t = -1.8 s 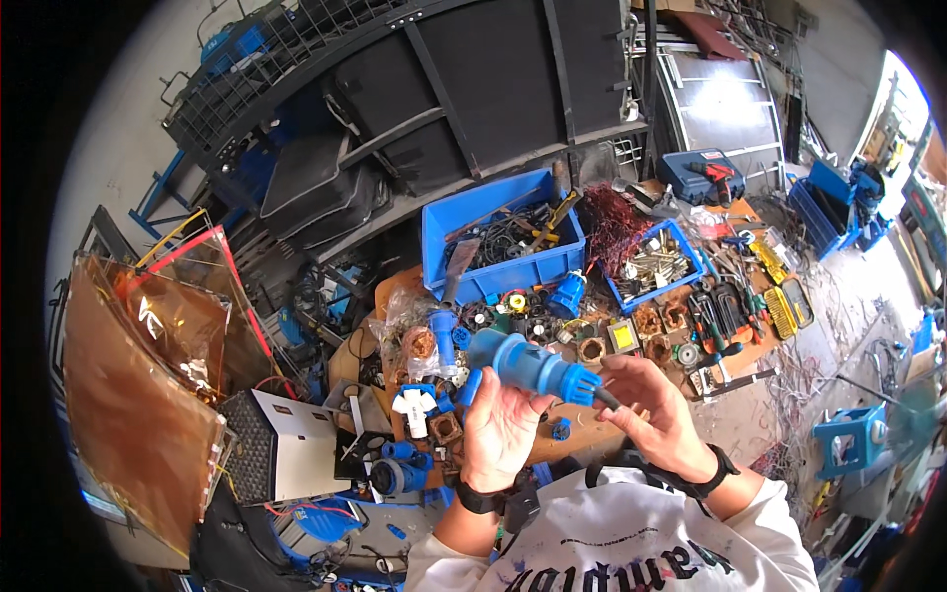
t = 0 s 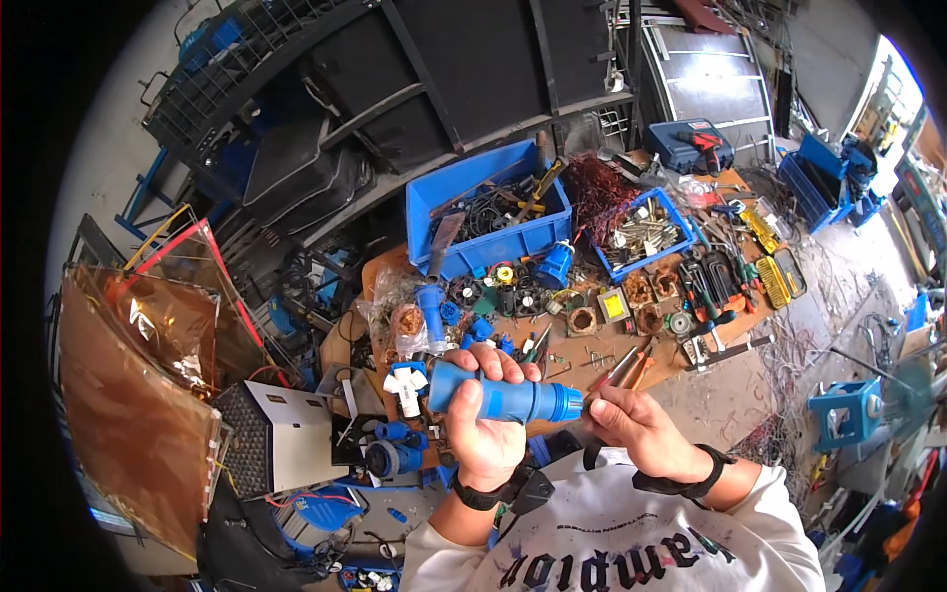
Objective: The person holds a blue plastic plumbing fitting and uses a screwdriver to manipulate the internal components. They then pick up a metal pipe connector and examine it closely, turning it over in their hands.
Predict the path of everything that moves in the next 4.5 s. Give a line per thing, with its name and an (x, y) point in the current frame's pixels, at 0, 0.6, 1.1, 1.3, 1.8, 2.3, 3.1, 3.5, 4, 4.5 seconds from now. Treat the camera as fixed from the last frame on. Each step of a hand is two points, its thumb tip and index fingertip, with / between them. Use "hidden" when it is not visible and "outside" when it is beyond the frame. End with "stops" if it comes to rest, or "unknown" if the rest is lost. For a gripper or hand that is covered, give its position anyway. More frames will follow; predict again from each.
blue industrial plug fitting: (505, 397) (527, 396) (589, 412) (594, 419) (601, 421) (617, 442) (613, 453) (617, 444) (618, 450) (611, 460)
left hand: (470, 388)/(471, 365) (526, 386)/(510, 364) (620, 393)/(595, 373) (624, 400)/(598, 377) (633, 404)/(612, 381) (648, 425)/(630, 405) (642, 431)/(630, 413) (648, 424)/(634, 404) (650, 431)/(638, 406) (650, 437)/(638, 416)
right hand: (591, 407)/(594, 427) (608, 392)/(610, 411) (610, 369)/(586, 378) (609, 374)/(588, 384) (611, 369)/(586, 374) (607, 372)/(583, 380) (596, 374)/(586, 397) (590, 394)/(573, 398) (593, 385)/(571, 394) (596, 378)/(573, 399)

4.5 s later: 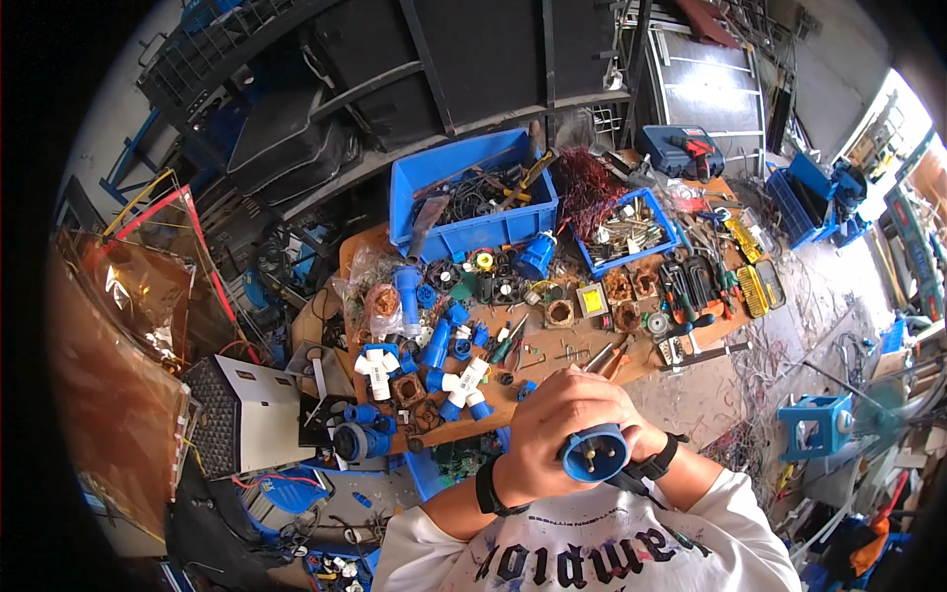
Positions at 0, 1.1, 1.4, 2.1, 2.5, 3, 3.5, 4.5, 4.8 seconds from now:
blue industrial plug fitting: (593, 453) (528, 394) (514, 369) (504, 359) (525, 373) (512, 397) (514, 401) (494, 424) (491, 406)
left hand: (637, 431)/(628, 409) (581, 394)/(558, 369) (494, 337)/(502, 325) (468, 323)/(486, 317) (488, 381)/(496, 347) (504, 415)/(514, 402) (523, 416)/(517, 406) (516, 437)/(497, 424) (513, 425)/(502, 409)
right hand: (579, 370)/(554, 389) (587, 388)/(559, 391) (588, 400)/(563, 415) (582, 408)/(586, 418) (608, 376)/(611, 399) (590, 385)/(590, 404) (613, 398)/(610, 401) (622, 381)/(620, 376) (630, 379)/(626, 362)

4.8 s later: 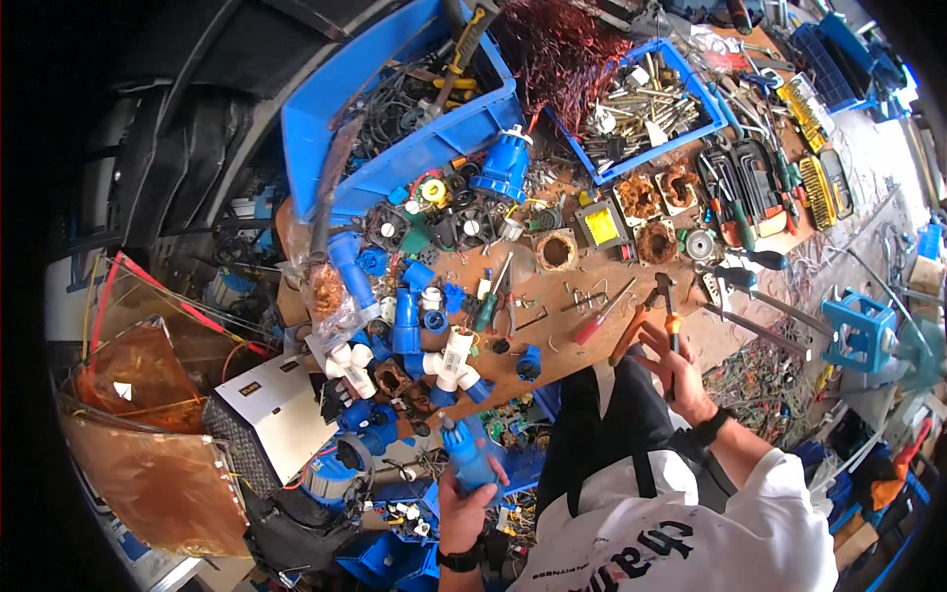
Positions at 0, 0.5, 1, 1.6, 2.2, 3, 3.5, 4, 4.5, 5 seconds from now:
blue industrial plug fitting: (468, 459) (510, 476) (646, 562) (638, 568) (610, 580) (611, 583) (585, 559) (583, 561) (607, 569) (567, 567)
orange-handled pliers: (657, 308) (645, 505) (805, 476) (882, 445) (858, 525) (747, 569) (782, 538) (880, 500) (713, 549) (839, 521)
left hand: (497, 486)/(484, 453) (525, 515)/(537, 457) outside/(678, 531) (683, 564)/(642, 561) (653, 575)/(614, 578) (636, 579)/(602, 581) (621, 560)/(581, 555) (615, 558)/(579, 560) (630, 565)/(599, 565) (599, 568)/(570, 564)
right hand: (664, 353)/(658, 321) (683, 569)/(627, 455) (722, 551)/(743, 461) (822, 530)/(835, 459) (808, 568)/(866, 536) (769, 566)/(811, 551) (765, 557)/(823, 525) (792, 545)/(866, 506) (734, 550)/(754, 522) (771, 552)/(830, 525)

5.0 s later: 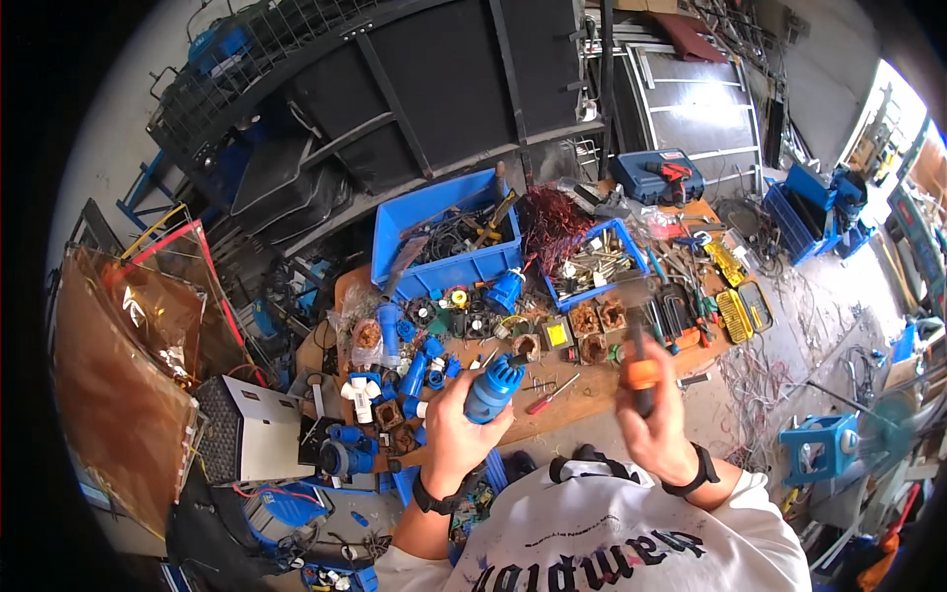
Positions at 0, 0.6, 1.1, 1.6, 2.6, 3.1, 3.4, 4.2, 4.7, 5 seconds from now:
blue industrial plug fitting: (493, 389) (501, 402) (499, 386) (513, 402) (435, 377) (446, 382) (446, 385) (433, 372) (416, 361) (429, 361)
orange-handled pliers: (641, 364) (583, 380) (647, 361) (564, 384) (600, 376) (593, 392) (599, 392) (583, 410) (581, 400) (578, 395)
left hand: (509, 406)/(495, 380) (514, 409)/(498, 386) (516, 403)/(500, 380) (528, 413)/(510, 389) (406, 361)/(452, 358) (399, 361)/(456, 358) (397, 363)/(455, 359) (381, 357)/(437, 346) (394, 364)/(422, 334) (464, 368)/(445, 347)
right hand: (614, 405)/(619, 348) (605, 411)/(599, 357) (611, 405)/(618, 349) (592, 417)/(587, 364) (597, 434)/(586, 387) (601, 451)/(588, 419) (605, 451)/(589, 415) (617, 463)/(576, 440) (614, 456)/(572, 426) (602, 448)/(574, 427)

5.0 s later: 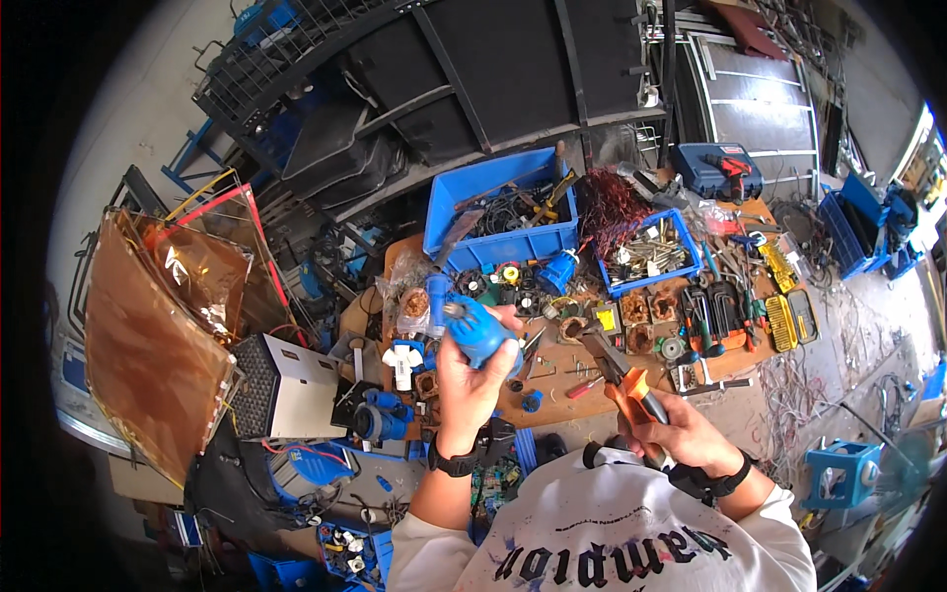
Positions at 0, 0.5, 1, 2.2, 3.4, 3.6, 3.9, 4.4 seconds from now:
blue industrial plug fitting: (479, 333) (529, 357) (530, 363) (525, 355) (527, 367) (541, 377) (527, 383) (522, 384)
orange-handled pliers: (624, 383) (619, 388) (614, 377) (683, 377) (637, 350) (608, 376) (598, 401) (637, 377)
left hand: (515, 343)/(498, 320) (547, 365)/(531, 349) (542, 371)/(525, 349) (542, 369)/(524, 352) (561, 389)/(539, 348) (561, 385)/(546, 353) (545, 382)/(532, 365) (544, 383)/(531, 368)
right hand: (641, 441)/(616, 416) (622, 437)/(611, 389) (620, 428)/(605, 385) (637, 421)/(627, 371) (647, 443)/(642, 340) (639, 445)/(627, 348) (645, 460)/(620, 369) (648, 445)/(649, 353)

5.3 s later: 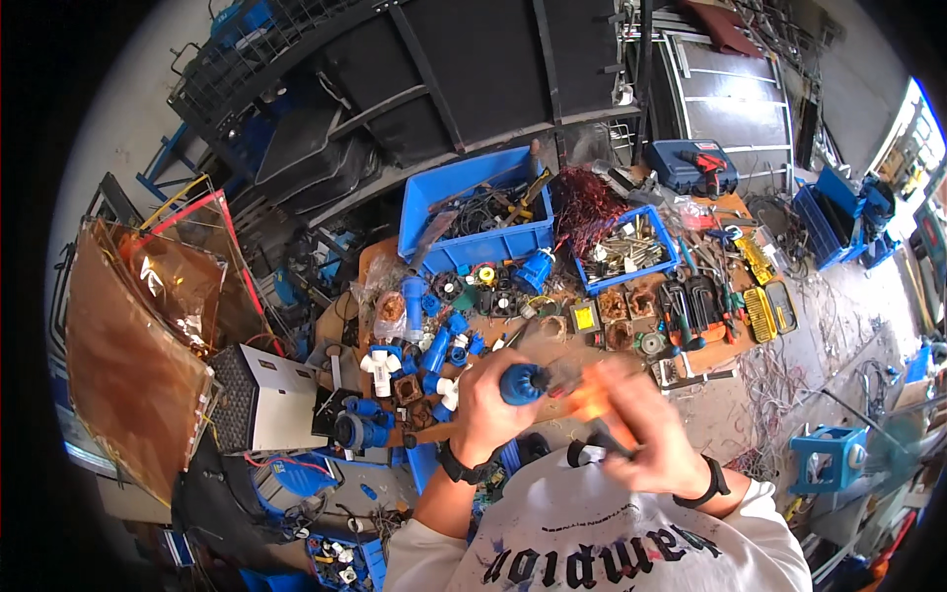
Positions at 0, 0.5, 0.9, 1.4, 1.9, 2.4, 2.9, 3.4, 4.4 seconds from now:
blue industrial plug fitting: (522, 385) (516, 388) (515, 386) (520, 383) (519, 386) (515, 387) (521, 388) (522, 386) (526, 362)
orange-handled pliers: (584, 397) (585, 381) (600, 372) (662, 368) (561, 395) (622, 374) (568, 403) (574, 387) (562, 376)
left hand: (537, 378)/(522, 368) (538, 382)/(523, 376) (535, 382)/(522, 374) (538, 383)/(526, 371) (545, 387)/(533, 381) (535, 385)/(522, 377) (542, 384)/(529, 374) (546, 377)/(534, 372) (547, 363)/(533, 349)
right hand: (622, 443)/(618, 353) (620, 442)/(616, 354) (624, 437)/(628, 346) (638, 440)/(652, 344) (610, 454)/(595, 367) (626, 437)/(631, 346) (615, 449)/(613, 361) (611, 443)/(613, 354) (608, 430)/(615, 339)

